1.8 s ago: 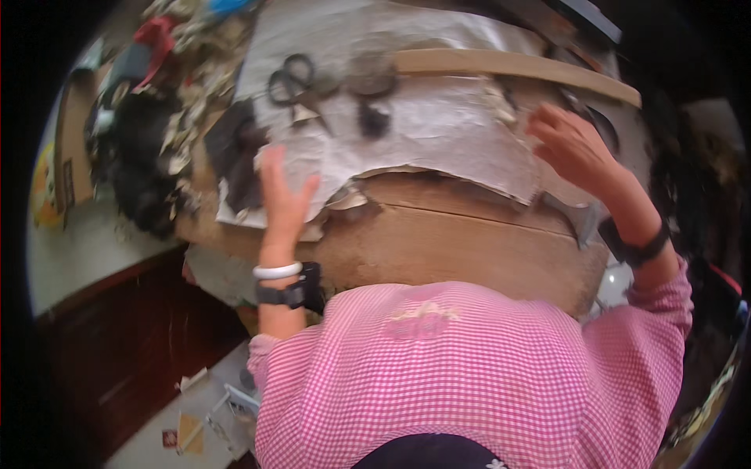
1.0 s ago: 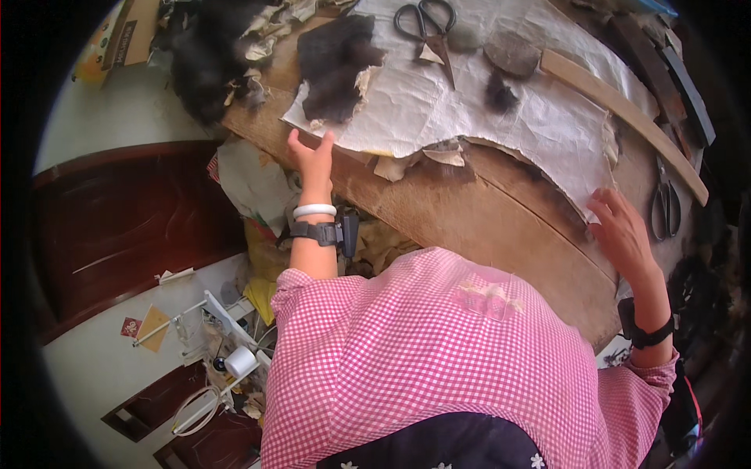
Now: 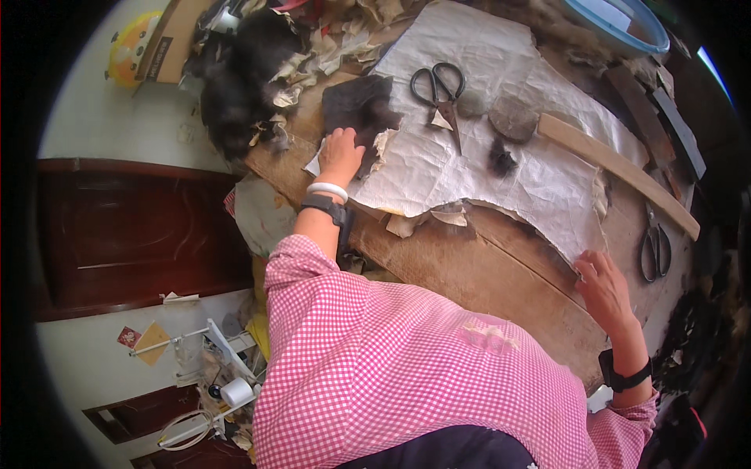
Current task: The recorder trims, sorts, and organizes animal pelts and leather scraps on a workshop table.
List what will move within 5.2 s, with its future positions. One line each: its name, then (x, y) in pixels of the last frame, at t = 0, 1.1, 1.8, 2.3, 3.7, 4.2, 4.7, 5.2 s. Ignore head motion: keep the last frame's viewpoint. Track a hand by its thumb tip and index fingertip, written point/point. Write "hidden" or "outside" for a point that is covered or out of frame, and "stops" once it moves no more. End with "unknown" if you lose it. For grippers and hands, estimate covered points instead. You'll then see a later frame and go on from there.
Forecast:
white woven pattern sheet: (483, 138) (483, 138) (483, 138) (483, 138) (476, 156) (515, 174) (476, 159) (476, 159)
left hand: (366, 149)/(353, 132) (457, 127)/(435, 113) (453, 136)/(431, 109) (346, 184)/(305, 177) (360, 182)/(356, 179) (373, 150)/(378, 132) (388, 224)/(390, 210) (357, 190)/(343, 190)
right hand: (583, 286)/(581, 268) (581, 281)/(581, 265) (581, 280)/(581, 265) (582, 279)/(581, 264) (586, 276)/(582, 260) (588, 276)/(582, 261) (590, 268)/(585, 259) (587, 266)/(584, 259)

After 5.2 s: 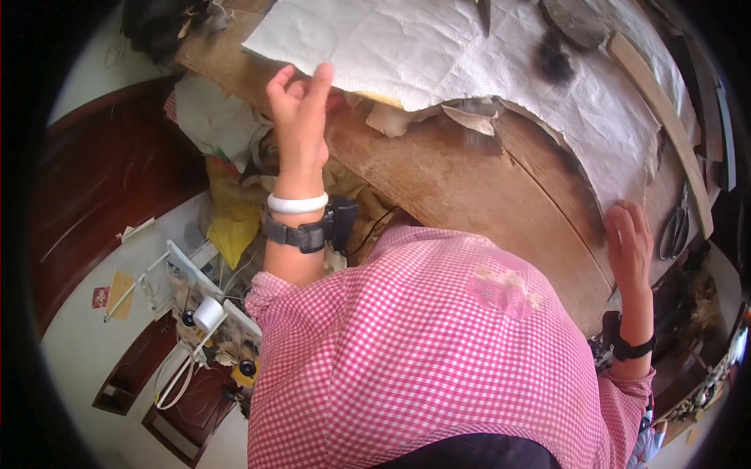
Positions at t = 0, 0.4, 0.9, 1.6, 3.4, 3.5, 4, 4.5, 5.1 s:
white woven pattern sheet: (516, 47) (523, 48) (543, 55) (608, 102) (608, 102) (608, 102) (608, 102) (600, 77) (582, 96)
large dark fur pelt with tan backing: (393, 118) (393, 118) (421, 76) outside outside outside outside outside outside
small pale leather scrap: (471, 118) (471, 118) (471, 118) (471, 118) outside outside outside outside hidden
long wooden slat: (674, 123) (674, 123) (674, 123) (674, 123) (657, 89) (666, 84) (686, 86) (709, 190) (709, 190)
left hand: (324, 67)/(301, 68) (339, 70)/(289, 72) outside (505, 67)/(498, 43) outside outside outside outside outside
right hand: (615, 222)/(615, 214) (612, 221)/(614, 214) (611, 223)/(615, 215) (608, 225)/(612, 219) (685, 156)/(699, 137) (689, 149)/(703, 135) (698, 118)/(713, 109) (649, 68)/(659, 54) (662, 111)/(660, 109)

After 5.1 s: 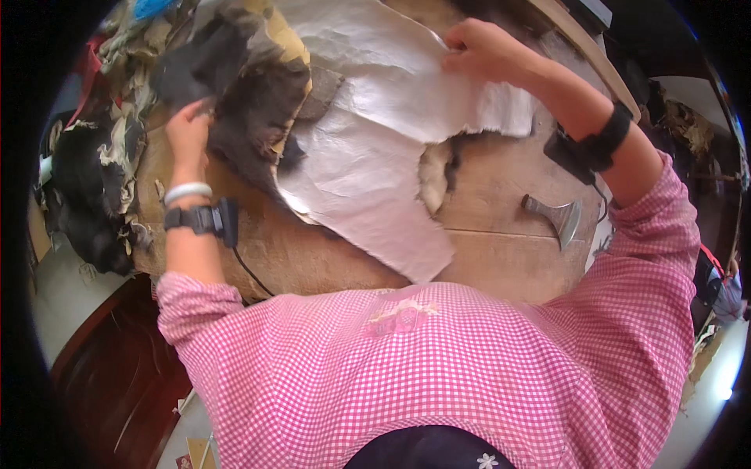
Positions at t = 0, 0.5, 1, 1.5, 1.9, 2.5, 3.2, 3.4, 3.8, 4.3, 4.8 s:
white woven pattern sheet: (370, 135) (363, 151) (365, 158) (395, 194) (395, 194) (325, 192) (346, 168) (341, 168) (341, 168) (338, 178) (330, 177)
large dark fur pelt with tan backing: (249, 100) (284, 88) (352, 232) (340, 241) stops
left hand: (206, 116)/(208, 99) (233, 52)/(240, 45) (281, 89)/(288, 76) (379, 154)/(339, 95) (405, 213)/(413, 167) (386, 194)/(380, 180) (403, 230)/(428, 206) (407, 236)/(431, 211) (396, 262)/(404, 240) (319, 277)/(298, 266) (275, 279)/(269, 275)
right hand: (449, 65)/(454, 60) (426, 167)/(424, 165) (459, 155)/(451, 140) (524, 203)/(521, 180) (529, 205)/(527, 188) (479, 233)/(468, 220) (476, 237)/(470, 234) (488, 226)/(479, 224) (455, 238)/(441, 228) (457, 241)/(446, 235) (460, 226)/(453, 229)

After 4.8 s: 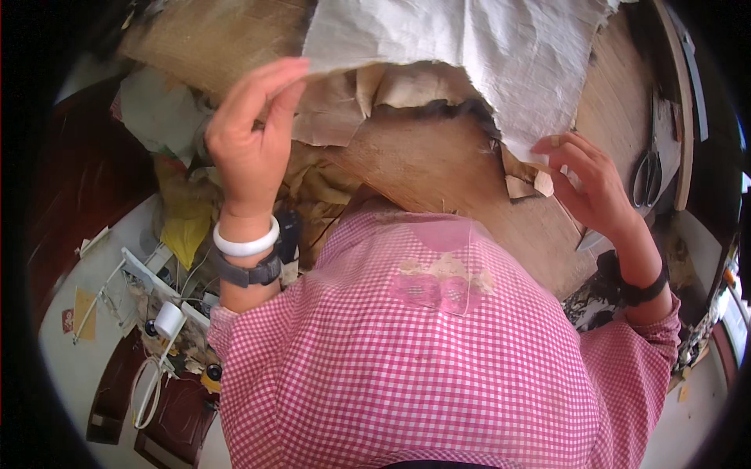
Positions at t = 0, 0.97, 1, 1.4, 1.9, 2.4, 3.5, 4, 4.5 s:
wide-bladed metal leather knife: (589, 237) (589, 237) (589, 237) (589, 237) (589, 237) (589, 237) hidden (662, 28) (491, 55)
left hand: (303, 83)/(302, 69) (291, 99)/(290, 91) (288, 94)/(288, 87) (313, 91)/(305, 80) (426, 132)/(436, 64) (449, 124)/(476, 69) (452, 137)/(462, 96) (454, 125)/(455, 102) (441, 120)/(446, 106)
right hand: (559, 171)/(557, 167) (632, 135)/(625, 126) (635, 131)/(628, 120) (637, 138)/(628, 126) (490, 131)/(464, 66) (594, 198)/(609, 170) unknown

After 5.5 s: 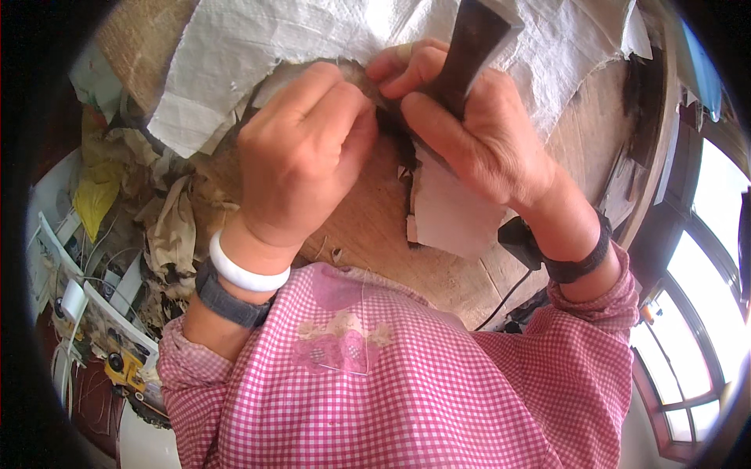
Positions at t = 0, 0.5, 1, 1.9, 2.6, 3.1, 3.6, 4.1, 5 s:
large dark fur pelt with tan backing: (358, 80) (359, 78) (338, 86) (316, 85) (308, 80) (314, 90) (299, 90) (306, 94) (288, 88)
wide-bladed metal leather knife: (458, 76) (475, 103) (437, 47) (419, 47) (360, 31) (382, 28) (391, 29) (348, 34) (317, 21)
left hand: (360, 113)/(356, 111) (352, 103)/(343, 104) (355, 119)/(354, 119) (355, 124)/(342, 127) (358, 124)/(352, 97) (342, 128)/(352, 106) (327, 131)/(324, 118) (345, 168)/(324, 140) (307, 154)/(319, 113)
right hand: (411, 100)/(402, 88) (427, 121)/(422, 112) (445, 35)/(386, 6) (385, 83)/(355, 74) (355, 19)/(329, 35) (346, 62)/(334, 55) (356, 81)/(342, 67) (325, 47)/(306, 50) (267, 50)/(275, 57)

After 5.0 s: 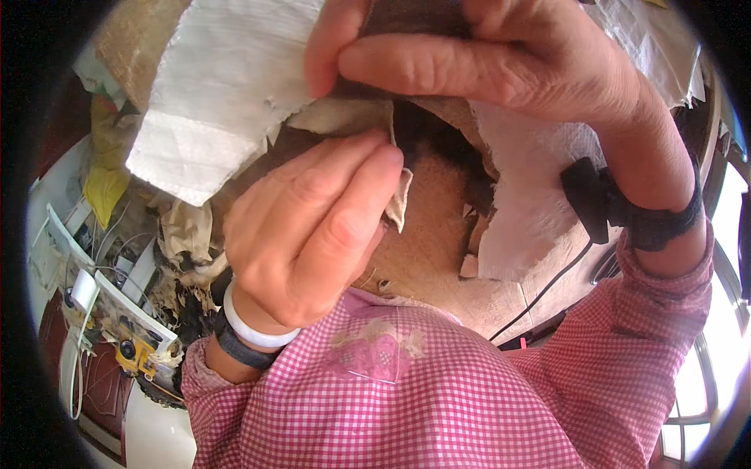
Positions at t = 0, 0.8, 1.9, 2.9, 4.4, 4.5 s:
large dark fur pelt with tan backing: (352, 117) (346, 145) (352, 146) (352, 146) (337, 192) (329, 191)
wide-bladed metal leather knife: (411, 26) (421, 37) (479, 28) (325, 43) (243, 58) (209, 68)
left hand: (361, 187)/(386, 147) (304, 194)/(281, 160) (223, 150)/(204, 117) (402, 196)/(418, 142) (301, 207)/(319, 187) (285, 204)/(302, 185)
right hand: (328, 62)/(332, 68) (365, 103)/(366, 92) outside/(365, 10) (269, 48)/(252, 90) (255, 139)/(326, 104) (263, 141)/(324, 103)

